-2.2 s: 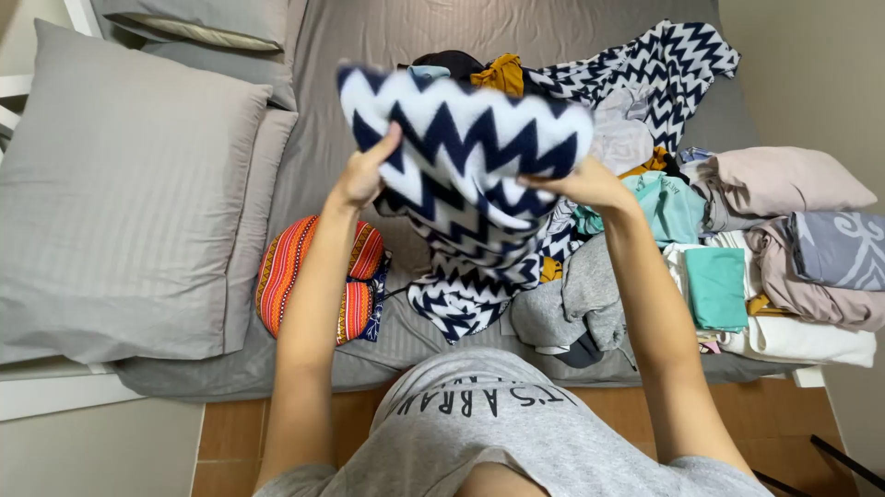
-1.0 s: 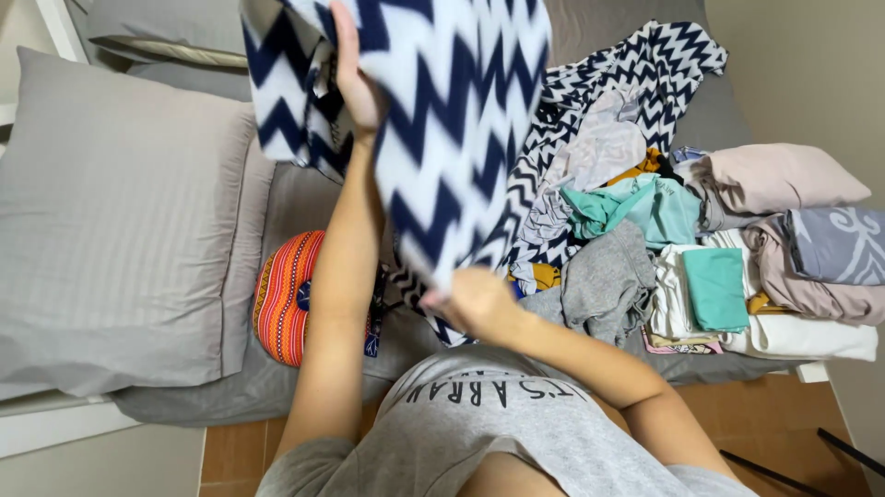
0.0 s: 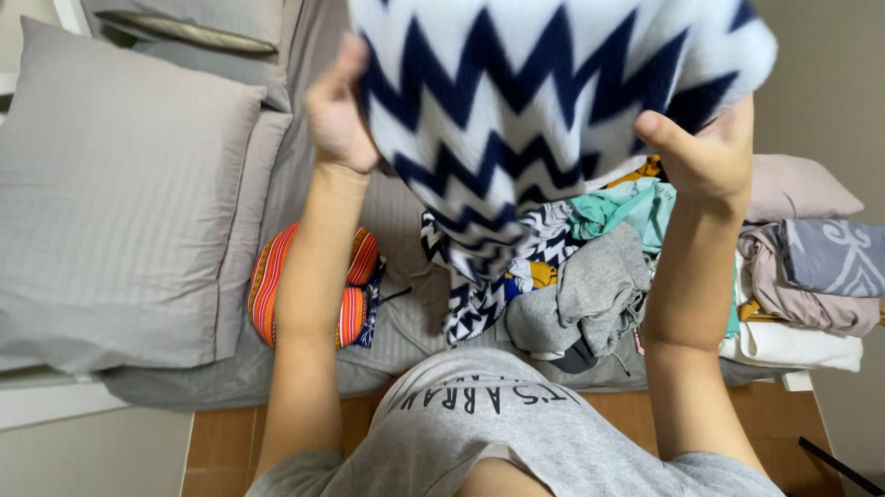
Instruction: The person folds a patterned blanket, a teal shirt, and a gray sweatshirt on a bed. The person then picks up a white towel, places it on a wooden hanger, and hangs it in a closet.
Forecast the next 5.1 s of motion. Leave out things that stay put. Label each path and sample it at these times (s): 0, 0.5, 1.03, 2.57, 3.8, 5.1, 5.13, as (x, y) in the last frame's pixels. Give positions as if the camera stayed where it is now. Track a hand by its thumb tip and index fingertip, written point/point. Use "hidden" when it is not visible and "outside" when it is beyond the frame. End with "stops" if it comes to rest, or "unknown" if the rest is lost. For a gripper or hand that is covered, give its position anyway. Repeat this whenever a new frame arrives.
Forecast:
navy and white zigzag blanket: (519, 117) (515, 118) (488, 123) (530, 145) (469, 163) (447, 180) (446, 181)
left hand: (347, 46)/(396, 24) (385, 38)/(410, 27) (382, 61)/(407, 44) (387, 43)/(426, 41) (361, 56)/(396, 51) (319, 125)/(362, 126) (315, 126)/(358, 127)
right hand: (643, 121)/(668, 30) (684, 23)/outside (706, 14)/outside (732, 43)/(721, 30) (628, 61)/(639, 33) (563, 121)/(592, 109) (556, 127)/(571, 121)

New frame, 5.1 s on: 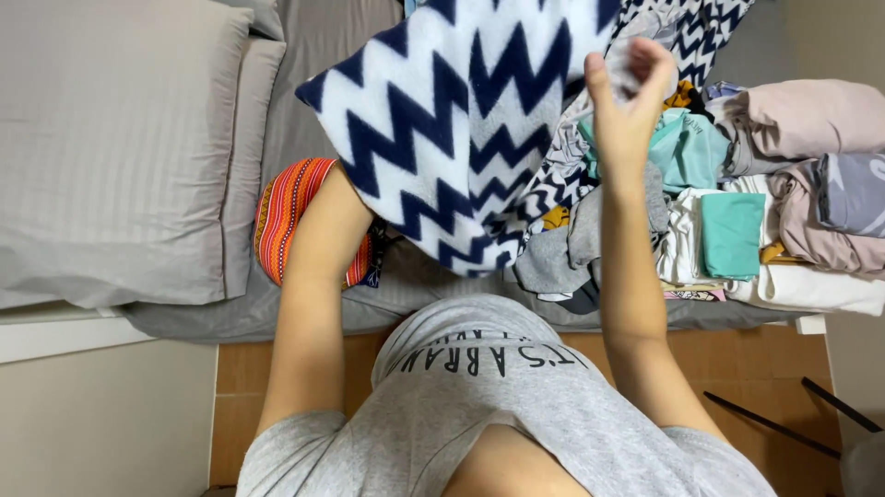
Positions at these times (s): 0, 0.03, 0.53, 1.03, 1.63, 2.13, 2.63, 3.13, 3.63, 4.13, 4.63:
navy and white zigzag blanket: (456, 131) (455, 132) (478, 159) (508, 165) (515, 121) (496, 110) (517, 125) (501, 156) (501, 148) (506, 148) (499, 170)
left hand: (308, 67)/(358, 68) (303, 68)/(353, 69) (344, 76)/(393, 76) (376, 105)/(414, 104) (423, 138)/(420, 80) unknown
right hand: (595, 57)/(631, 42) (586, 65)/(604, 57) (612, 49)/(587, 79) (701, 82)/(661, 108) (670, 68)/(658, 56) (655, 44)/outside (689, 10)/(665, 18) (704, 51)/(668, 76) (680, 67)/(661, 77) (604, 113)/(627, 65) (534, 152)/(560, 91)

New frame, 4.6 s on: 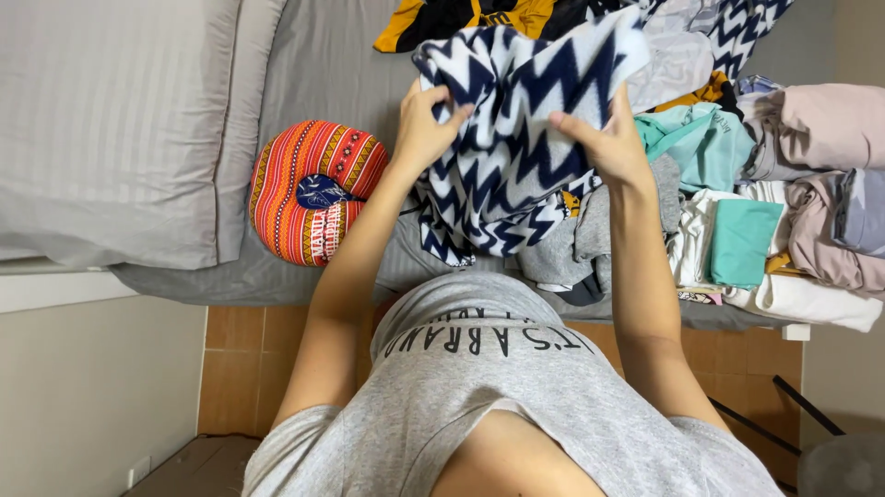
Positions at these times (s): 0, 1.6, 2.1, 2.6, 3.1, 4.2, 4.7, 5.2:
navy and white zigzag blanket: (514, 138) hidden hidden (495, 183) (485, 220) (483, 160) (480, 165) (484, 198)

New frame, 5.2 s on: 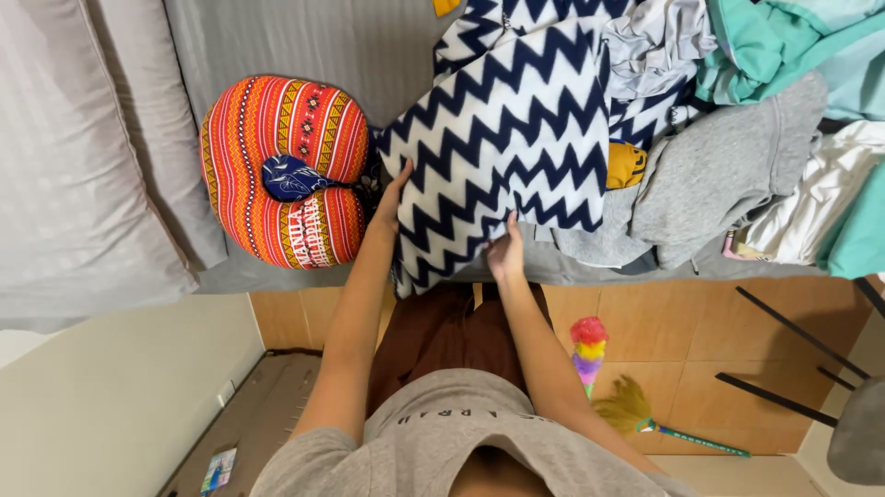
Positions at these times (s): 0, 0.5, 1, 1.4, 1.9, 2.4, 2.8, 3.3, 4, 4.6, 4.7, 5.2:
navy and white zigzag blanket: (498, 152) (517, 184) (531, 171) (518, 132) (476, 187) (491, 141) (472, 153) (438, 174) (449, 264) (380, 264) (373, 268) (400, 282)
orange patterned neck pillow: (283, 171) (283, 171) (283, 171) (283, 171) (283, 171) (283, 171) (283, 171) (283, 171) (283, 171) (298, 183) (296, 183) (257, 180)
left hand: (409, 159)/(426, 158) (504, 131)/(475, 109) (443, 150)/(454, 144) (415, 172)/(407, 135) (416, 178)/(415, 162) (382, 71)/(373, 79) (477, 116)/(464, 77) (399, 207)/(355, 195) (440, 265)/(420, 222) (280, 248)/(293, 247) (279, 248)/(295, 249) (216, 244)/(220, 219)
right hand: (515, 209)/(504, 225) (535, 234)/(531, 223) (617, 192)/(595, 173) (613, 188)/(627, 152) (567, 198)/(568, 190) (618, 83)/(614, 115) (480, 132)/(495, 96) (486, 156)/(530, 116) (519, 255)/(506, 248) (443, 278)/(436, 259) (442, 284)/(436, 260) (455, 297)/(454, 270)

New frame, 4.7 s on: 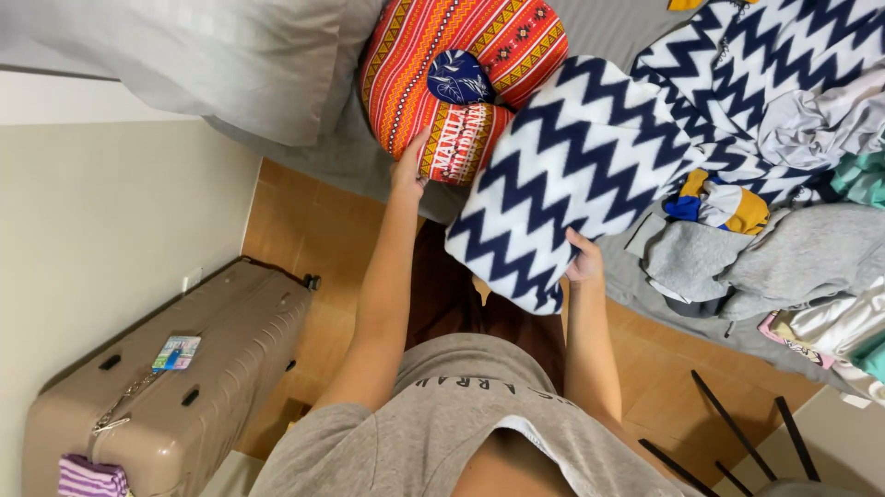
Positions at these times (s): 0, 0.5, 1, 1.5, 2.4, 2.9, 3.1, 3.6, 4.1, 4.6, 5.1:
navy and white zigzag blanket: (567, 177) (583, 201) (458, 61) (469, 81) (474, 97) stops
orange patterned neck pillow: (454, 79) (456, 48) (439, 40) (465, 66) (468, 74) stops
teal shirt with flower print: (864, 182) (864, 182) (864, 182) (864, 182) (864, 182) (864, 182) (854, 181) (796, 225) (727, 180) (723, 205) (759, 263)
left hand: (423, 129)/(417, 142) (420, 82)/(419, 64) (376, 133)/(375, 107) (417, 135)/(408, 115) (672, 186)/(698, 160) outside (866, 166)/outside (794, 235)/(820, 224) (740, 269)/(759, 242) (753, 296)/(786, 251) (800, 355)/(770, 310)
right hand: (568, 231)/(562, 210) (573, 249)/(572, 227) (500, 136)/(506, 125) (497, 130)/(481, 126) (715, 216)/(712, 204) (814, 243)/(813, 227) (812, 242)/(807, 225) (839, 240)/(818, 216) outside (789, 304)/(808, 267) outside

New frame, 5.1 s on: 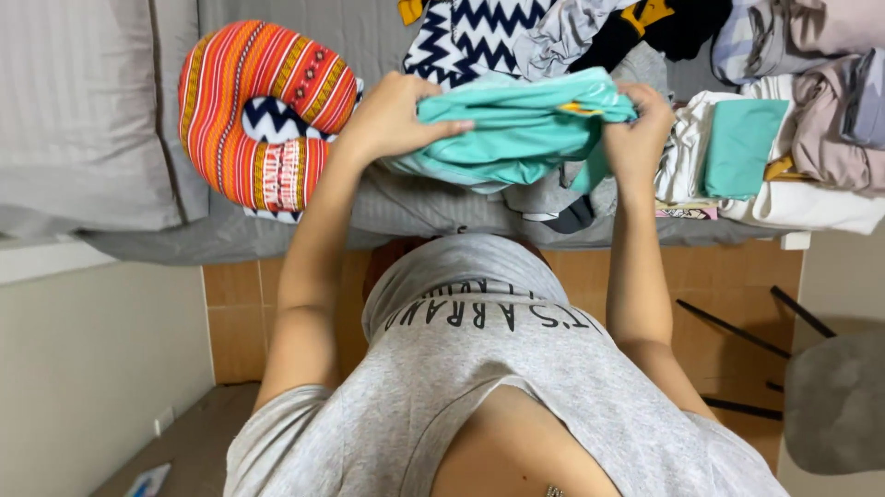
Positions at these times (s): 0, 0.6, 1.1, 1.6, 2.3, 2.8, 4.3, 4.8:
teal shirt with flower print: (519, 131) (489, 159) (498, 157) (468, 126) (508, 112) (483, 125) (477, 154) (504, 141)
left hand: (465, 140)/(443, 126) (379, 96)/(388, 80) (465, 131)/(486, 124) (453, 108)/(449, 66) (474, 140)/(474, 81) (465, 114)/(488, 120) (459, 142)/(473, 134) (460, 208)/(464, 165)
right hand: (606, 99)/(612, 82) (556, 136)/(523, 127) (567, 80)/(524, 75) (521, 156)/(509, 135) (545, 105)/(543, 88) (489, 190)/(495, 141) (497, 184)/(481, 159) (569, 113)/(538, 102)

